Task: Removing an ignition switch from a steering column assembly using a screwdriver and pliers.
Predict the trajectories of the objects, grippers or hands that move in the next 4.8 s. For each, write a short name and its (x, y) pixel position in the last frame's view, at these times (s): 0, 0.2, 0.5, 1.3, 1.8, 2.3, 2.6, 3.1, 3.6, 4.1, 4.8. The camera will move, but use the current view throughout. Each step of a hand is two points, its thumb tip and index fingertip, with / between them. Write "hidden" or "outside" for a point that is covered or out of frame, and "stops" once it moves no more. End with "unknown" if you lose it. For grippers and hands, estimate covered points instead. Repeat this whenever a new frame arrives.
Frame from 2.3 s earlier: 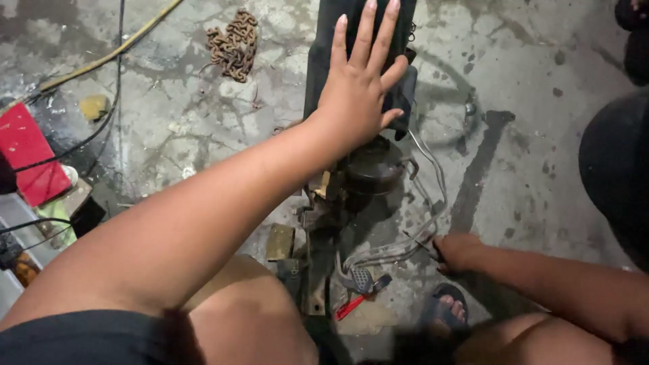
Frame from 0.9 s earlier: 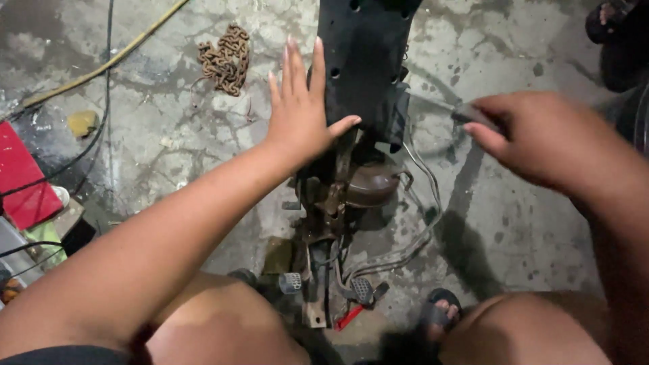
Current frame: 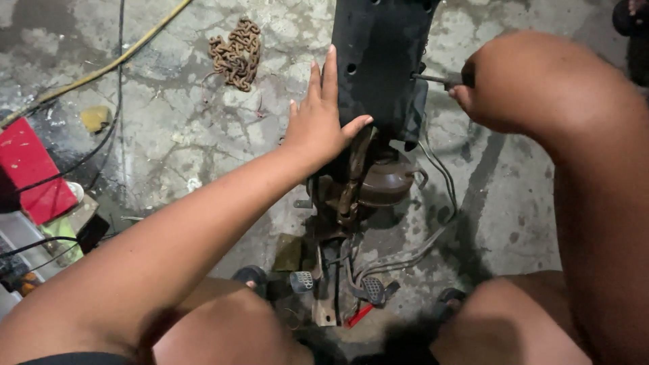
brown-handled screwdriver: (452, 81) (452, 79) (451, 85) (475, 78) (471, 72) (485, 70) (484, 66) (476, 75) (481, 75) (457, 78) (427, 72)
steering column assembly with black shroud: (359, 147) (358, 147) (358, 149) (364, 152) (368, 150) (380, 172) (380, 172) (380, 172) (380, 172) (380, 172) (361, 152)
left hand: (371, 117)/(332, 51) (371, 117)/(332, 51) (372, 117)/(332, 49) (372, 116)/(332, 50) (369, 111)/(330, 44) (374, 113)/(343, 29) (462, 82)/(478, 49) (454, 86)/(457, 64) (441, 95)/(470, 61) (431, 96)/(461, 56) (357, 91)/(329, 57)
right hand: (455, 93)/(495, 97) (460, 91)/(478, 90) (453, 95)/(482, 106) (459, 77)/(487, 46) (469, 61)/(493, 52) (471, 73)/(489, 51) (476, 85)/(487, 41) (477, 82)/(477, 49) (487, 82)/outside (459, 104)/(469, 52) (428, 83)/(445, 51)

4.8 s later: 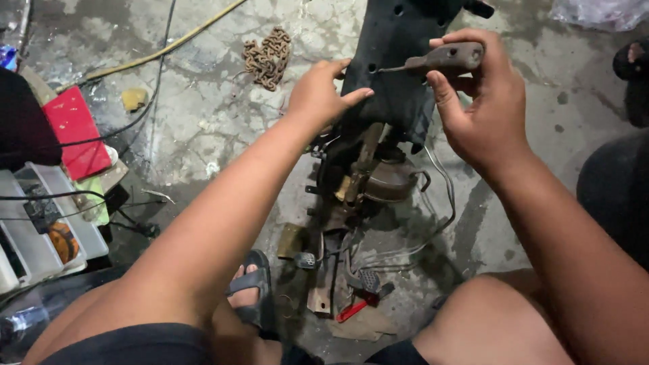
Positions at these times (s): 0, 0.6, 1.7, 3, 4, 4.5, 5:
brown-handled screwdriver: (430, 62) (380, 67) (388, 60) (391, 76) (472, 72) (431, 46) (480, 68)
left hand: (371, 92)/(349, 61) (369, 83)/(383, 47) (374, 82)/(389, 56) (376, 84)/(389, 62) (348, 13)/outside (453, 59)/(445, 47) (453, 107)/(467, 59)
right hand: (430, 71)/(445, 46) (391, 87)/(381, 56) (390, 78)/(396, 24) (394, 93)/(392, 60) (442, 107)/(434, 151) (419, 116)/(428, 143) (472, 73)/(488, 51)

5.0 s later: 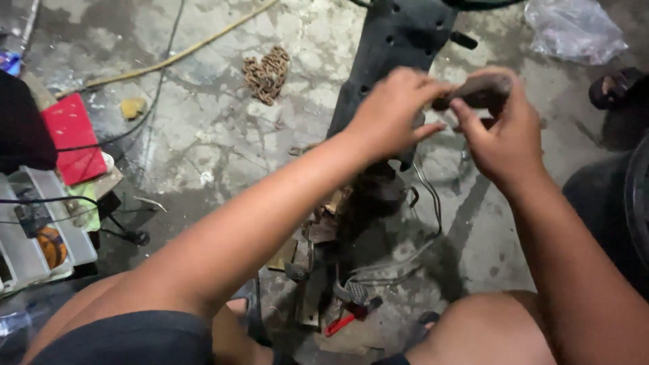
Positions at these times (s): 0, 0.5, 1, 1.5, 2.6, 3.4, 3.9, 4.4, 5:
brown-handled screwdriver: (464, 95) (405, 89) (390, 90) (381, 87) (381, 94) (443, 79) (479, 100) (478, 100) (457, 112)
left hand: (441, 129)/(453, 86) (381, 124)/(345, 81) (373, 118)/(372, 76) (375, 105)/(386, 69) (373, 109)/(366, 92) (384, 115)/(371, 61) (384, 115)/(370, 60) (384, 114)/(369, 60) (396, 115)/(396, 65)
right hand: (457, 100)/(471, 80) (401, 97)/(416, 77) (383, 104)/(388, 77) (384, 102)/(384, 75) (374, 105)/(394, 53) (478, 85)/(488, 57) (509, 99)/(522, 78) (508, 103)/(514, 86) (473, 125)/(471, 103)

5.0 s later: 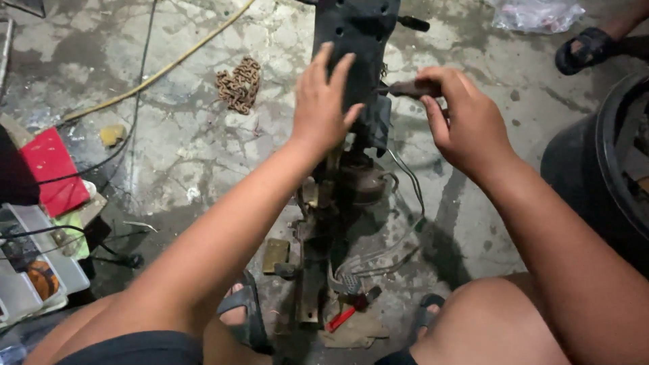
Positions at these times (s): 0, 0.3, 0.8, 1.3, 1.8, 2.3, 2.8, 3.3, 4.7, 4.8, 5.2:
brown-handled screwdriver: (408, 89) (399, 98) (395, 95) (400, 94) (402, 101) (407, 94) (402, 102) (406, 105) (438, 103) (424, 148) (380, 200)
left hand: (360, 104)/(349, 56) (390, 113)/(402, 89) (388, 104)/(392, 96) (400, 101)/(396, 86) (394, 108)/(402, 78) (393, 107)/(412, 82) (392, 111)/(399, 95) (393, 116)/(387, 96) (376, 72)/(375, 33) (351, 66)/(340, 68) (313, 218)/(301, 210)
right hand: (424, 100)/(419, 79) (400, 115)/(391, 85) (387, 130)/(377, 82) (400, 100)/(391, 74) (406, 117)/(388, 66) (403, 105)/(412, 58) (393, 108)/(399, 92) (400, 116)/(412, 80) (453, 123)/(450, 84) (438, 161)/(421, 150) (393, 217)/(387, 202)

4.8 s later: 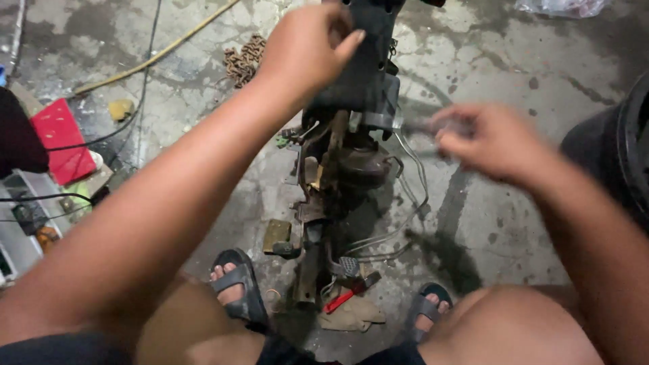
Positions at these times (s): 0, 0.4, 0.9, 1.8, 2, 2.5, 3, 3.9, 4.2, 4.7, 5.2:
brown-handled screwdriver: (431, 127) (383, 181) (376, 183) (375, 179) (374, 183) (373, 177) (371, 184) (374, 179) (390, 181) (389, 179) (383, 183)
left hand: (358, 36)/(347, 38) (315, 197)/(303, 189) (332, 189)/(316, 181) (331, 181)/(317, 175) (331, 178)/(320, 173) (331, 178)/(320, 176) (329, 181)/(319, 176) (330, 180)/(320, 175) (331, 176)/(322, 166) (329, 178)/(321, 170) (337, 191)/(318, 181)
right hand: (445, 141)/(428, 130) (395, 199)/(391, 185) (389, 197)/(388, 186) (388, 195)/(385, 178) (378, 197)/(379, 186) (379, 188)/(380, 174) (373, 194)/(376, 186) (378, 189)/(380, 177) (396, 191)/(404, 187) (397, 188)/(403, 183) (389, 189)/(393, 183)

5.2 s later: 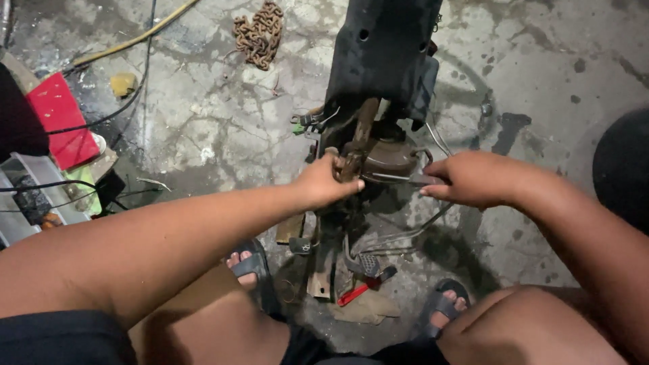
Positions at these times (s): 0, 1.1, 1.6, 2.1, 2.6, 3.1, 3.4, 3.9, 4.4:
brown-handled screwdriver: (416, 180) (426, 186) (427, 186) (414, 186) (405, 190) (409, 198) (410, 199) (405, 192) (410, 195)
left hand: (362, 185)/(340, 172) (347, 197)/(333, 194) (348, 193)/(326, 181) (356, 194)/(346, 188) (356, 195)/(338, 195) (351, 198)/(328, 198) (356, 198)/(341, 204) (337, 194)/(332, 187) (347, 203)/(335, 198)
right hand: (423, 188)/(425, 180) (436, 198)/(442, 204) (439, 200)/(444, 198) (423, 201)/(427, 193) (412, 198)/(412, 186) (418, 208)/(419, 197) (418, 211)/(420, 201) (413, 200)/(413, 188) (419, 202)/(420, 189)

